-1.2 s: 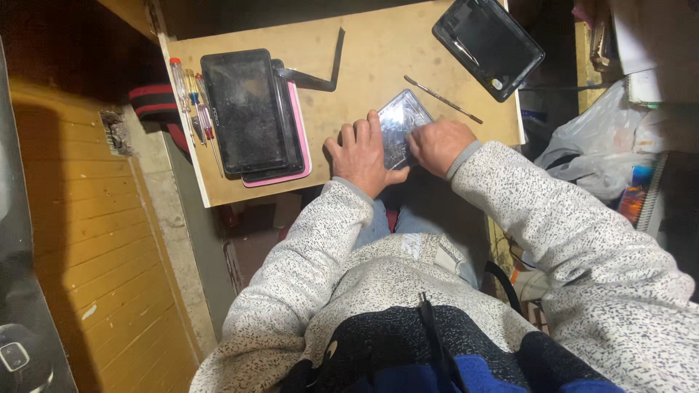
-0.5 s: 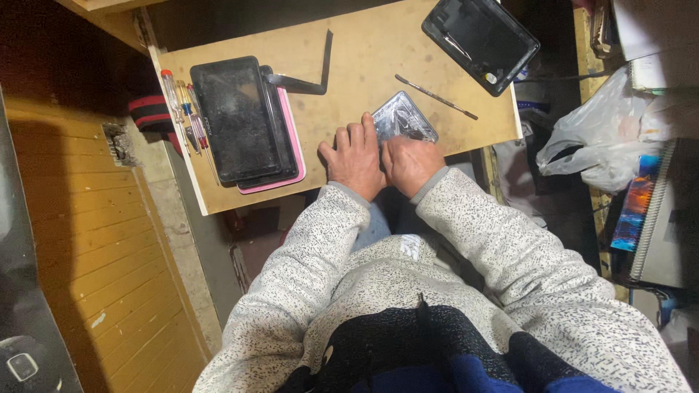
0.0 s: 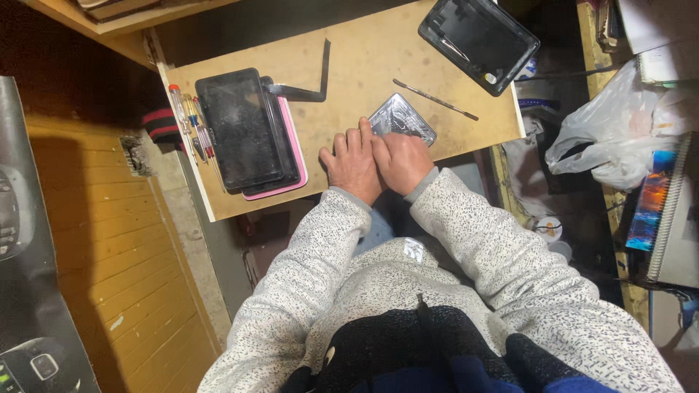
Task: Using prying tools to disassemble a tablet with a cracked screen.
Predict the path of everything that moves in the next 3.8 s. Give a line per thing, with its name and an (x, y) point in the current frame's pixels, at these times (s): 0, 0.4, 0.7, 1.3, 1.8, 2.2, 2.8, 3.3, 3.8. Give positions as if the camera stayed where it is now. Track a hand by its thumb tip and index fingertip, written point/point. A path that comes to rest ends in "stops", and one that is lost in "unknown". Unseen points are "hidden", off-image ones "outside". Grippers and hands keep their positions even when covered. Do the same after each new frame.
black bezel strip with glass shard: hidden hidden hidden hidden hidden (406, 209) (460, 163) (407, 190) (388, 169)
left hand: (373, 151)/(364, 118) (398, 191)/(352, 127) (389, 192)/(337, 141) (391, 191)/(338, 134) (364, 167)/(337, 134) (394, 177)/(335, 130) (374, 185)/(345, 134) (390, 191)/(394, 186) (366, 172)/(371, 164)
right hand: (371, 140)/(385, 157) (379, 135)/(394, 153) (390, 126)/(405, 142) (359, 138)/(375, 150) (367, 166)/(387, 178) (427, 212)/(444, 230) (484, 158)/(475, 160) (423, 191)/(415, 190) (437, 180)/(441, 159)

